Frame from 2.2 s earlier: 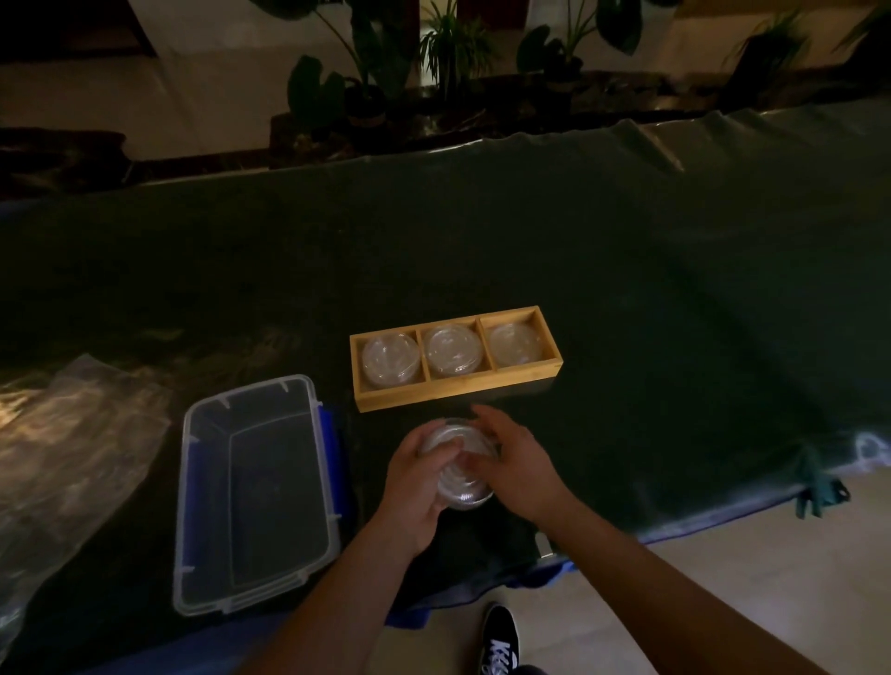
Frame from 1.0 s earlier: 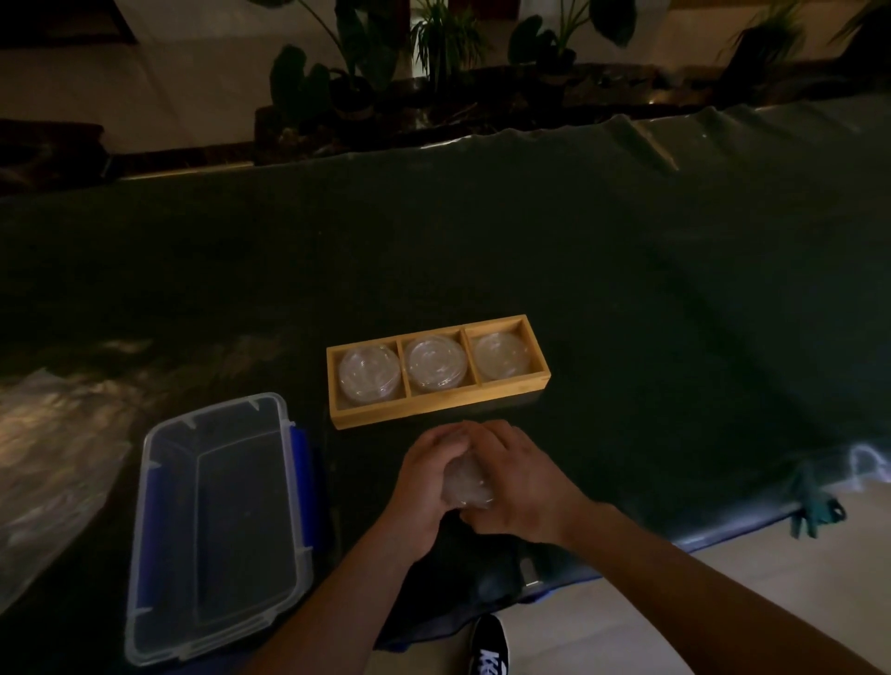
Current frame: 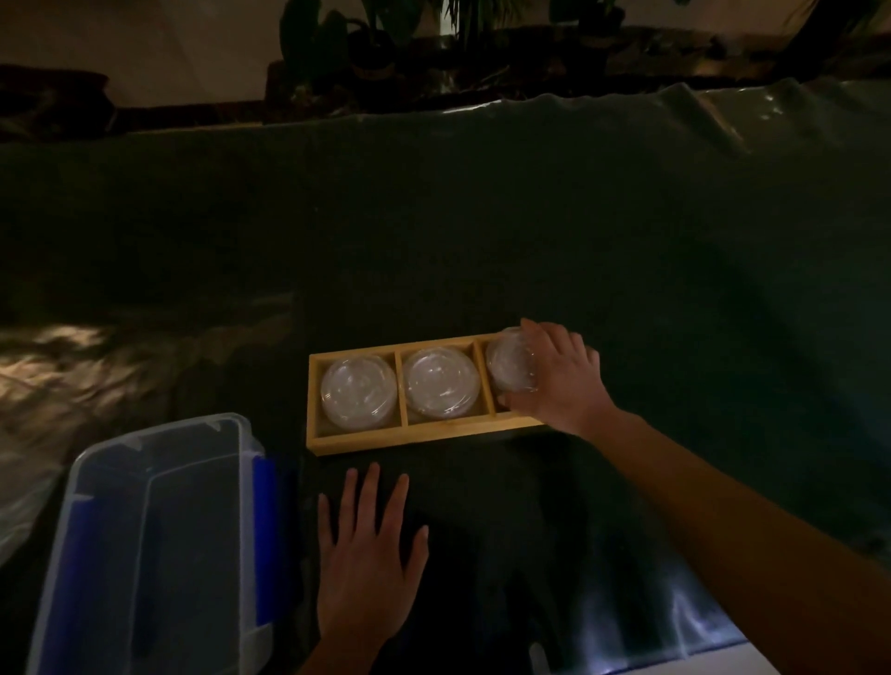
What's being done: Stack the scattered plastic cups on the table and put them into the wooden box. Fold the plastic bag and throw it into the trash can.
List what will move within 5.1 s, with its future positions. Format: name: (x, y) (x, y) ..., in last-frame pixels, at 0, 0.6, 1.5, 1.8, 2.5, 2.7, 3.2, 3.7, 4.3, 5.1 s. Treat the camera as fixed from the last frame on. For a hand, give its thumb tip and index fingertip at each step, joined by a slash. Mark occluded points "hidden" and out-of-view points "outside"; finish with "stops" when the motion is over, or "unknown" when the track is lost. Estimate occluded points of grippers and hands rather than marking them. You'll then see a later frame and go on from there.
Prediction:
clear plastic bag: (25, 452) (25, 452) (25, 452) (25, 452) (25, 452) (25, 452) (25, 452) (25, 452) (25, 452) (1, 459)
left hand: (421, 532)/(398, 487) (422, 530)/(399, 484) (422, 528)/(398, 486) (422, 530)/(398, 488) (428, 532)/(403, 475) (411, 504)/(389, 446) (270, 531)/(228, 442) outside outside outside
right hand: (498, 403)/(522, 322) (500, 400)/(527, 327) (505, 408)/(522, 350) (508, 401)/(517, 353) (518, 394)/(529, 346) (495, 401)/(502, 350) (324, 457)/(320, 376) (26, 561)/(8, 457) outside outside

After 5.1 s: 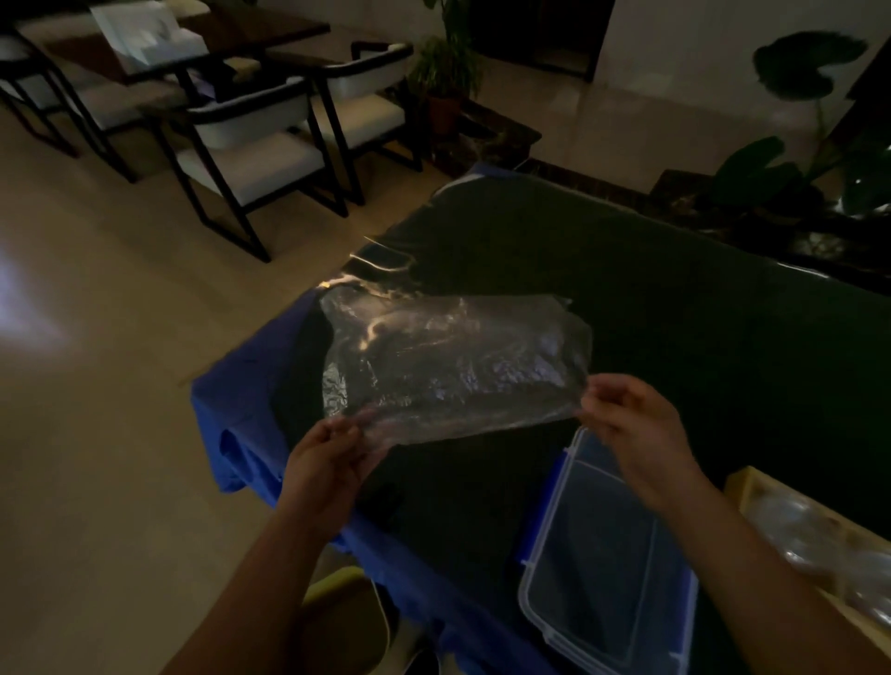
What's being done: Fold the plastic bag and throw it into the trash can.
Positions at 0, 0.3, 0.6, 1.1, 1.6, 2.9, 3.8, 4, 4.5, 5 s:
clear plastic bag: (457, 366) (515, 376) (562, 381) (605, 363) (619, 411) (645, 452) (692, 388) (693, 384) (695, 414) (692, 435)
left hand: (360, 438)/(356, 429) (411, 488)/(414, 448) (400, 394)/(428, 407) (465, 409)/(486, 405) (504, 461)/(518, 449) (606, 376)/(650, 376) (672, 460)/(656, 395) (691, 471)/(645, 376) (742, 482)/(746, 456) (715, 426)/(755, 415)
right hand: (579, 407)/(584, 376) (628, 399)/(610, 386) (710, 391)/(693, 380) (671, 528)/(667, 496) (822, 467)/(805, 442) outside outside outside outside outside

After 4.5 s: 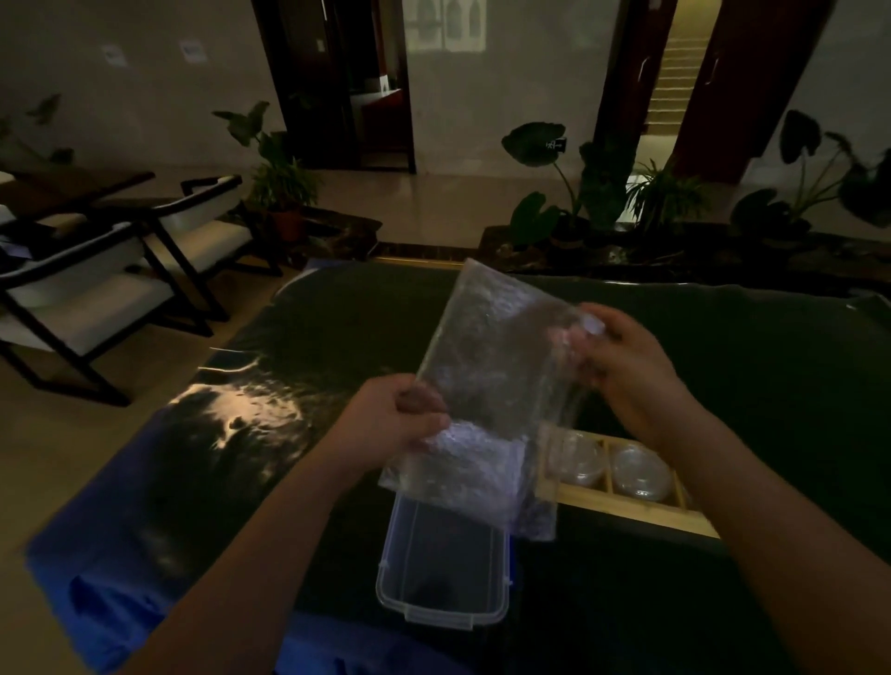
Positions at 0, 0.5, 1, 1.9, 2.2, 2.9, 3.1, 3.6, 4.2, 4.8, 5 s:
clear plastic bag: (490, 399) (496, 414) (499, 443) (477, 413) (481, 436) (495, 419) (501, 420) (510, 450) (496, 453) (506, 415) (504, 419)
left hand: (447, 421)/(442, 404) (424, 392)/(435, 377) (424, 400)/(442, 379) (443, 419)/(406, 365) (468, 430)/(471, 406) (452, 408)/(463, 388) (451, 414)/(464, 395) (462, 399)/(475, 403) (452, 384)/(462, 398) (463, 428)/(471, 410) (459, 431)/(468, 415)
right hand: (563, 337)/(572, 307) (530, 405)/(528, 393) (549, 408)/(545, 401) (536, 407)/(531, 386) (523, 388)/(511, 352) (525, 408)/(522, 399) (532, 413)/(528, 403) (531, 427)/(526, 410) (522, 387)/(516, 381) (539, 410)/(534, 405) (542, 422)/(536, 412)

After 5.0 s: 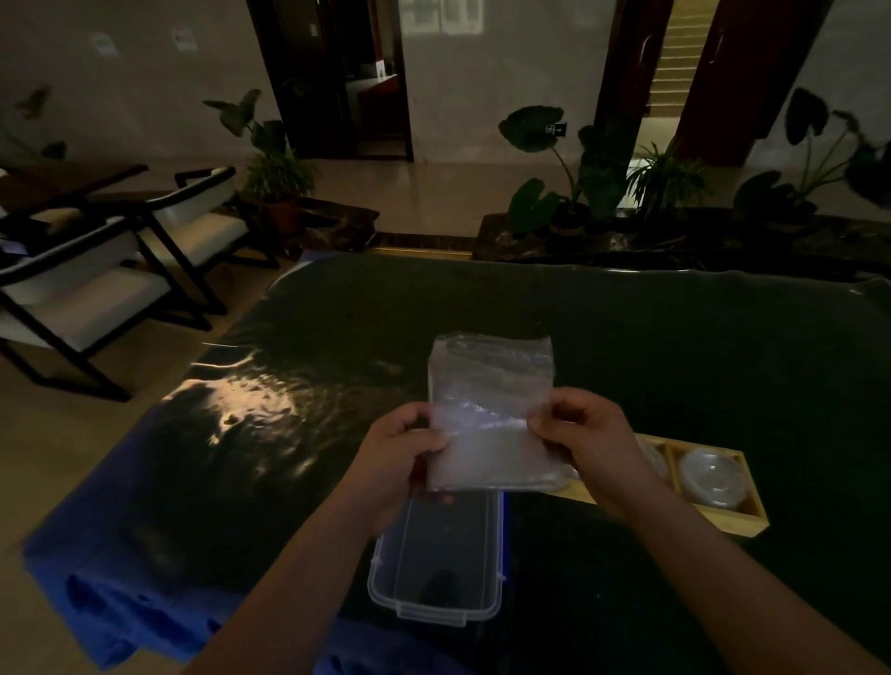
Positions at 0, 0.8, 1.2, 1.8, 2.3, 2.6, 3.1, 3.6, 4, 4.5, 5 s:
clear plastic bag: (493, 416) (468, 438) (456, 430) (310, 507) (169, 666) outside outside outside outside outside outside
left hand: (446, 429)/(456, 412) (440, 432)/(434, 395) (414, 440)/(405, 417) (224, 568)/(240, 563) outside outside outside outside outside outside outside
right hand: (532, 419)/(525, 408) (535, 385)/(507, 394) (478, 430)/(482, 404) (295, 503)/(297, 472) (221, 595)/(222, 575) (218, 610)/(211, 600) (202, 609)/(203, 582) stops

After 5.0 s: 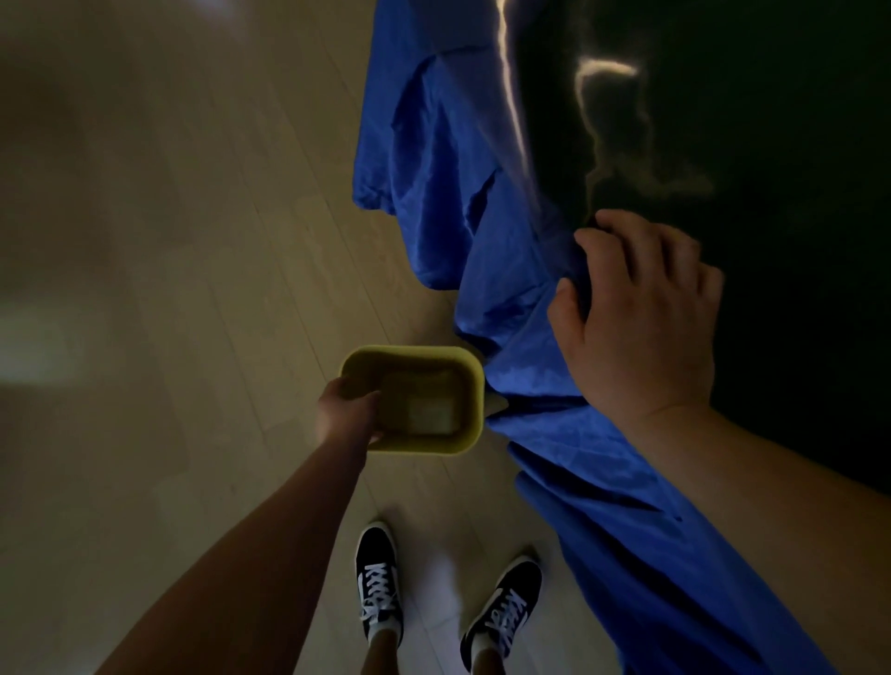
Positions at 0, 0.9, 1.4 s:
left hand: (380, 392)/(348, 378) (384, 360)/(350, 319) (405, 362)/(358, 291)

